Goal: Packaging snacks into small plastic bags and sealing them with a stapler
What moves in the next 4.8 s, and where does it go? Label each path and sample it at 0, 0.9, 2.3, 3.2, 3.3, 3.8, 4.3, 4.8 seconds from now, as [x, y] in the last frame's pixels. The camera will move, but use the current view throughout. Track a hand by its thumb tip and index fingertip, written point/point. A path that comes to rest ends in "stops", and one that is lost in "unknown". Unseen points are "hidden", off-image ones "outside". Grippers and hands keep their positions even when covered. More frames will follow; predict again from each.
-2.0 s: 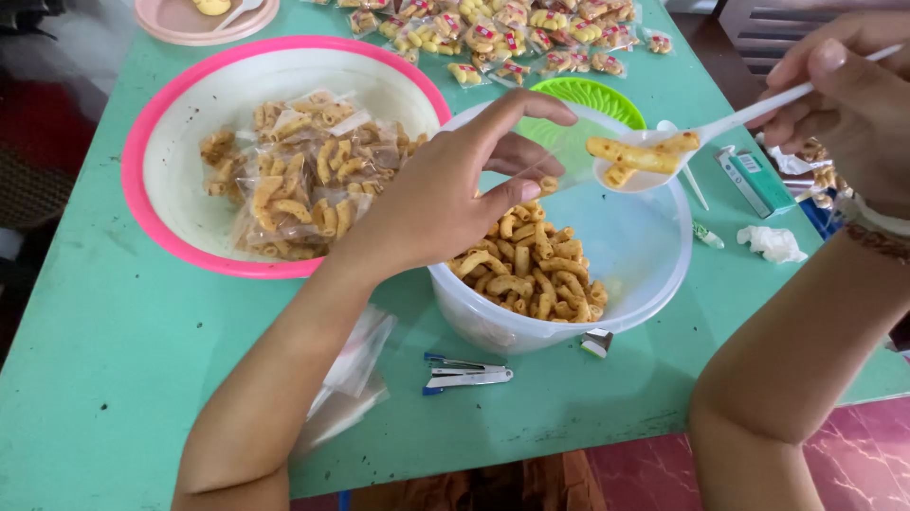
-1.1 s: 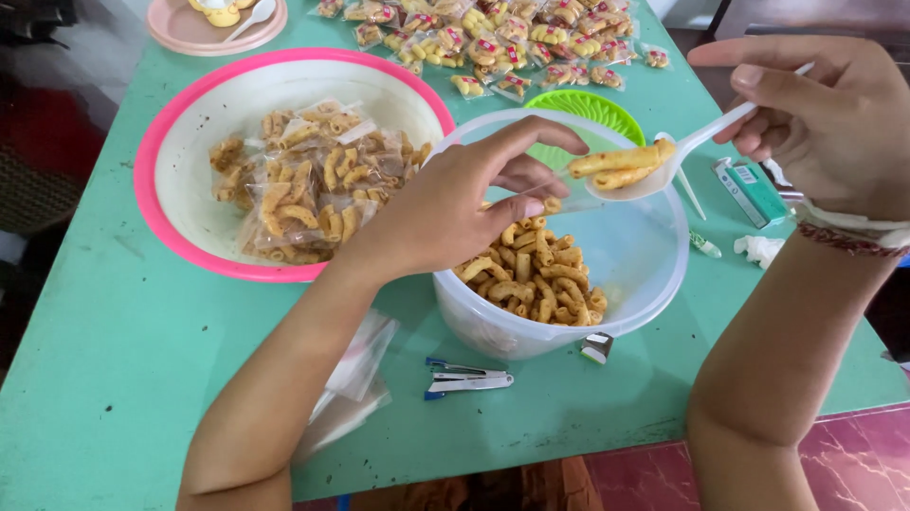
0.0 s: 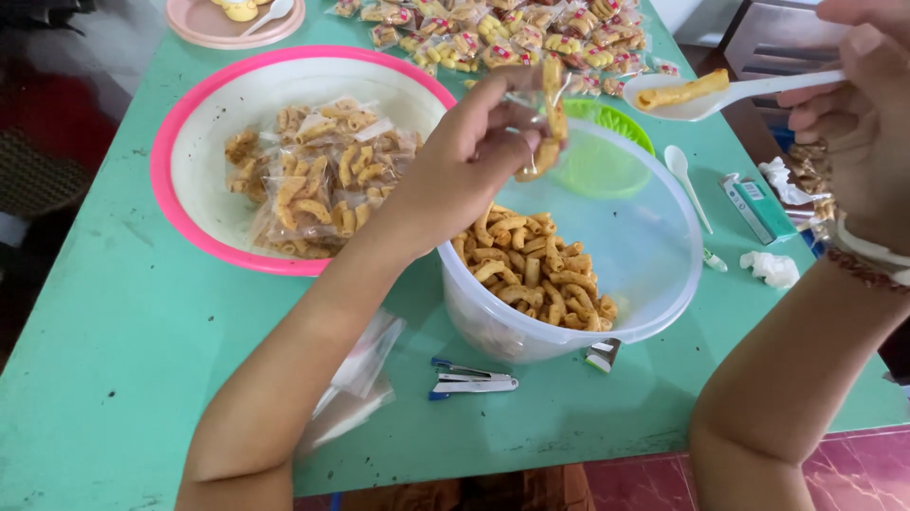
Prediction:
white plastic spoon: [732, 92] [615, 188] [630, 178] [578, 197] [565, 218] [569, 240] [576, 240] [567, 258]
small clear plastic bag: [540, 125] [527, 107] [524, 129] [532, 126] [534, 124] [531, 128] [523, 124] [518, 125]
left hand: [530, 136]/[549, 81] [548, 118]/[545, 92] [523, 88]/[546, 76] [550, 108]/[535, 37] [567, 123]/[533, 47] [576, 141]/[546, 72] [566, 129]/[540, 79] [560, 125]/[535, 73]
right hand: [858, 41]/[825, 17] [644, 156]/[630, 143] [667, 151]/[646, 131] [592, 179]/[577, 166] [573, 200]/[555, 199] [586, 224]/[577, 245] [599, 213]/[588, 236] [589, 228]/[578, 244]

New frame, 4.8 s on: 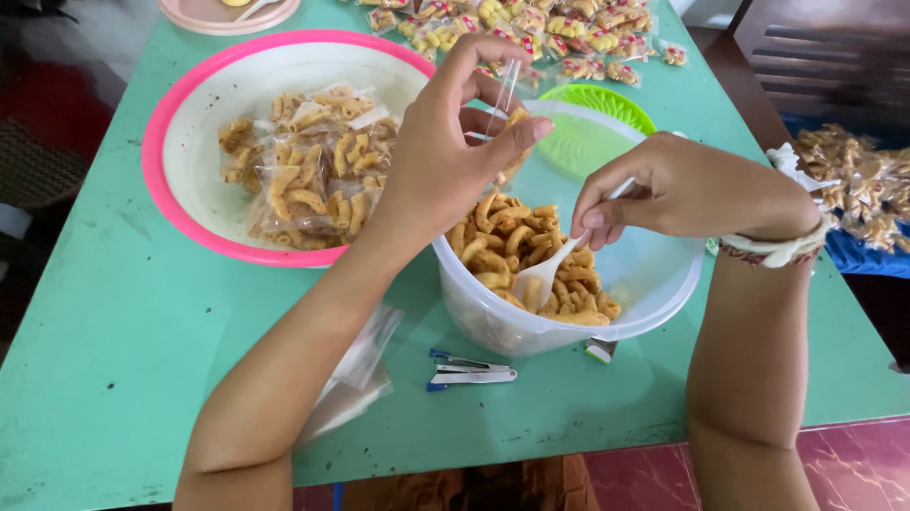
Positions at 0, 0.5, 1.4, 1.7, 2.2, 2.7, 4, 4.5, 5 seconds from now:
white plastic spoon: [562, 255] [557, 228] [729, 112] [707, 128] [695, 123] [715, 83] [567, 252] stops
small clear plastic bag: [508, 119] [501, 120] [551, 156] [554, 179] [555, 184] [552, 178] [503, 131] [544, 154] [539, 163]
left hand: [550, 120]/[525, 65] [545, 123]/[521, 67] [581, 179]/[571, 78] [576, 206]/[590, 112] [577, 203]/[591, 137] [574, 197]/[582, 119] [525, 118]/[531, 104] [565, 112]/[554, 33] [540, 103]/[570, 66]
right hand: [584, 225]/[573, 242] [597, 187]/[579, 201] [819, 59]/[796, 68] [780, 83]/[765, 75] [782, 62]/outside [828, 18]/[773, 74] [572, 175]/[559, 104] [569, 137]/[582, 129] [562, 139]/[566, 120]

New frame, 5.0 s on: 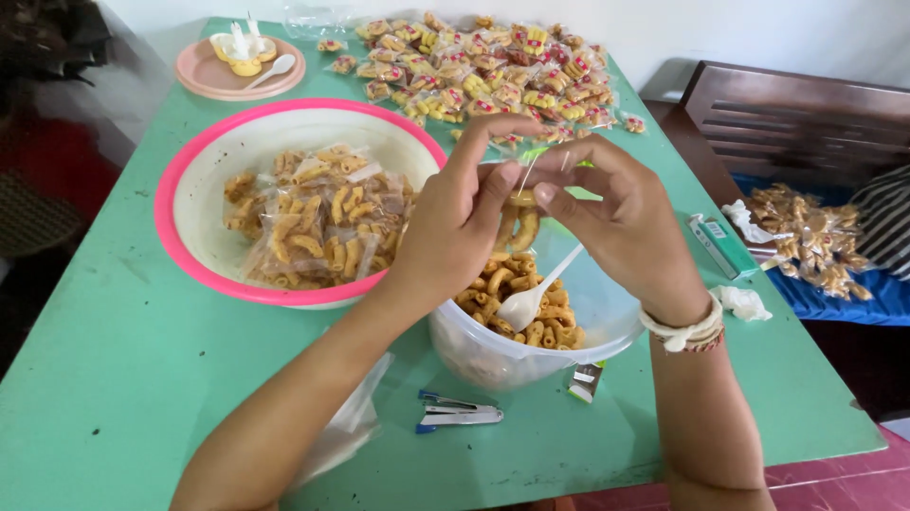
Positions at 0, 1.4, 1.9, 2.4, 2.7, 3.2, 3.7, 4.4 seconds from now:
small clear plastic bag: [518, 210] [533, 205] [532, 208] [520, 230] [527, 257] [539, 228] [550, 217] [532, 205]
left hand: [516, 163]/[539, 135] [522, 161]/[541, 130] [526, 169]/[539, 152] [513, 185]/[524, 180] [519, 214]/[535, 206] [513, 189]/[539, 181] [539, 191]/[551, 172] [547, 188]/[548, 141]
right hand: [536, 192]/[539, 177] [579, 161]/[574, 139] [580, 164]/[566, 160] [552, 192]/[547, 175] [563, 220]/[555, 205] [563, 210]/[560, 186] [568, 192]/[571, 172] [564, 200]/[567, 188]

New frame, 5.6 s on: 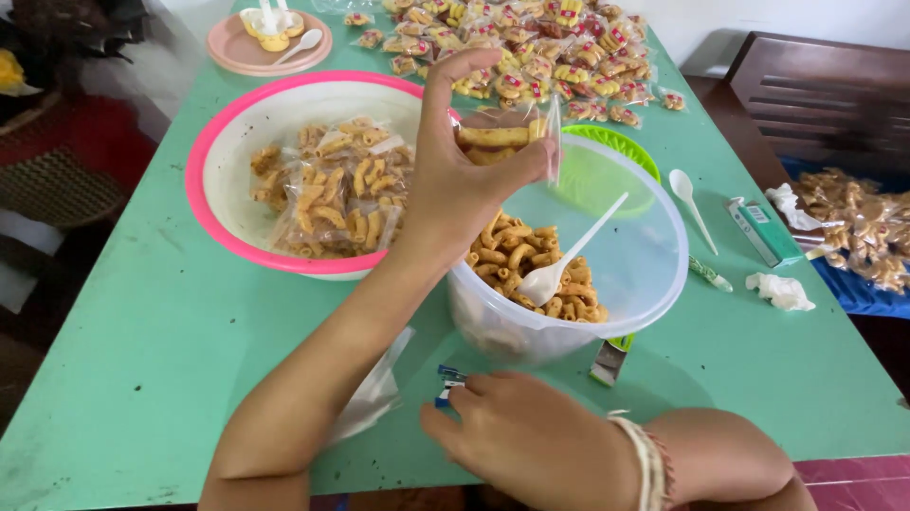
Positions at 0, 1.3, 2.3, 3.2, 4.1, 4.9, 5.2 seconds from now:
small clear plastic bag: [506, 141] [562, 139] [563, 152] [597, 88] [572, 123] [471, 75] [348, 74]
blue and silver stapler: [451, 387] [668, 149] [614, 158] [594, 163] [592, 167] [653, 159] [517, 426]
left hand: [553, 151]/[503, 58] [578, 175]/[542, 59] [594, 191]/[557, 45] [563, 153]/[532, 28] [556, 176]/[554, 35] [528, 147]/[500, 17] [430, 99]/[407, 13]
right hand: [469, 430]/[458, 428] [690, 179]/[700, 87] [604, 170]/[609, 133] [608, 178]/[586, 141] [592, 175]/[591, 145] [656, 168]/[643, 110] [525, 455]/[455, 401]

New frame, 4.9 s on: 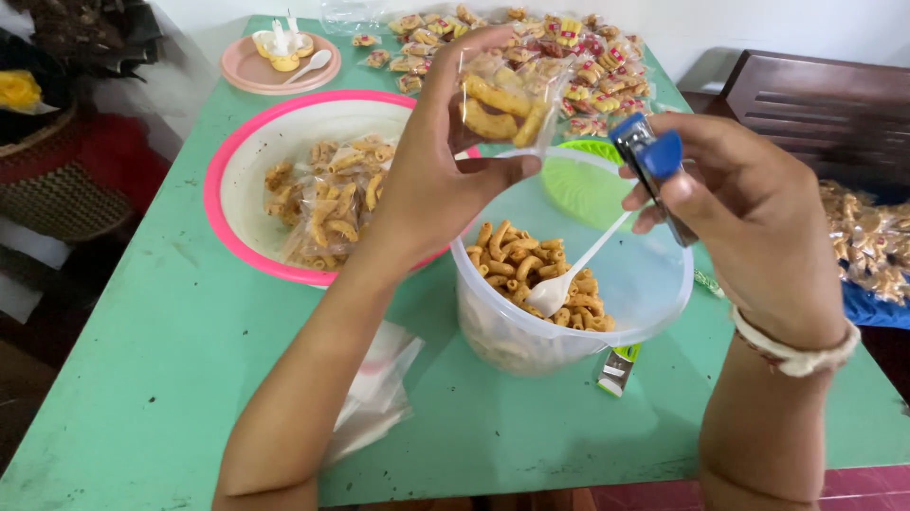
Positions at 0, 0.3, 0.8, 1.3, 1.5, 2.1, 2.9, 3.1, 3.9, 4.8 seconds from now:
white plastic spoon: [574, 271] [574, 271] [574, 271] [574, 271] [574, 271] [574, 271] [574, 271] [574, 271] [582, 271] [550, 268]
small clear plastic bag: [512, 102] [424, 89] [381, 131] [369, 147] stops
blue and silver stapler: [657, 173] [526, 434] hidden hidden hidden [456, 381] stops
small clear plastic bag: hidden hidden hidden hidden hidden [494, 333] [588, 161] [575, 178] [589, 183] [584, 187]
left hand: [539, 162]/[514, 42] [443, 116]/[423, 37] [399, 154]/[368, 128] [368, 136]/[339, 106] [370, 133]/[345, 113] [451, 89]/[479, 87] [556, 165]/[564, 148] [560, 170]/[553, 169] [579, 200]/[575, 174] [580, 206]/[572, 179]
right hand: [661, 182]/[648, 127] [537, 461]/[467, 408] [458, 384]/[426, 362] [378, 373]/[380, 372] [388, 367]/[395, 374] [514, 320]/[503, 321] [620, 166]/[607, 156] [586, 227]/[571, 214] [597, 264]/[583, 278] [571, 254]/[554, 259]

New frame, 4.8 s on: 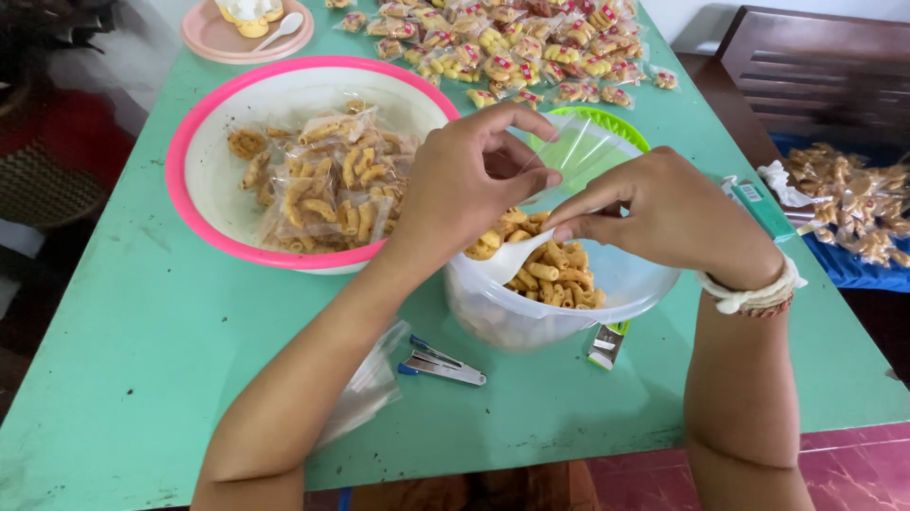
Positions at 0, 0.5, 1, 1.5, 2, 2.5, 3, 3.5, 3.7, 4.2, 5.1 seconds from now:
white plastic spoon: [523, 250] [586, 218] [555, 232] [555, 259] [556, 253] [560, 282] [583, 207] [566, 255] [554, 260] [573, 280] [560, 233]
small clear plastic bag: [569, 156] [561, 136] [557, 144] [543, 175] [557, 141] [563, 145] [565, 134] [561, 140] [558, 145] [555, 144] [560, 130]
translucent plastic tub of snacks: [559, 234] [559, 234] [563, 208] [552, 236] [569, 213] [575, 201] stops
left hand: [565, 177]/[556, 147] [556, 157]/[551, 125] [538, 165]/[542, 129] [548, 188]/[543, 158] [559, 156]/[558, 127] [563, 161]/[560, 132] [567, 151]/[558, 124] [560, 158]/[555, 127] [559, 161]/[555, 129] [558, 163]/[555, 131] [560, 150]/[556, 121]
right hand: [556, 228]/[539, 234] [626, 201]/[615, 205] [592, 207]/[591, 222] [599, 259]/[588, 264] [589, 231]/[582, 252] [581, 260]/[575, 270] [618, 188]/[615, 201] [597, 235]/[586, 254] [576, 242]/[573, 262] [595, 268]/[589, 280] [598, 200]/[575, 212]

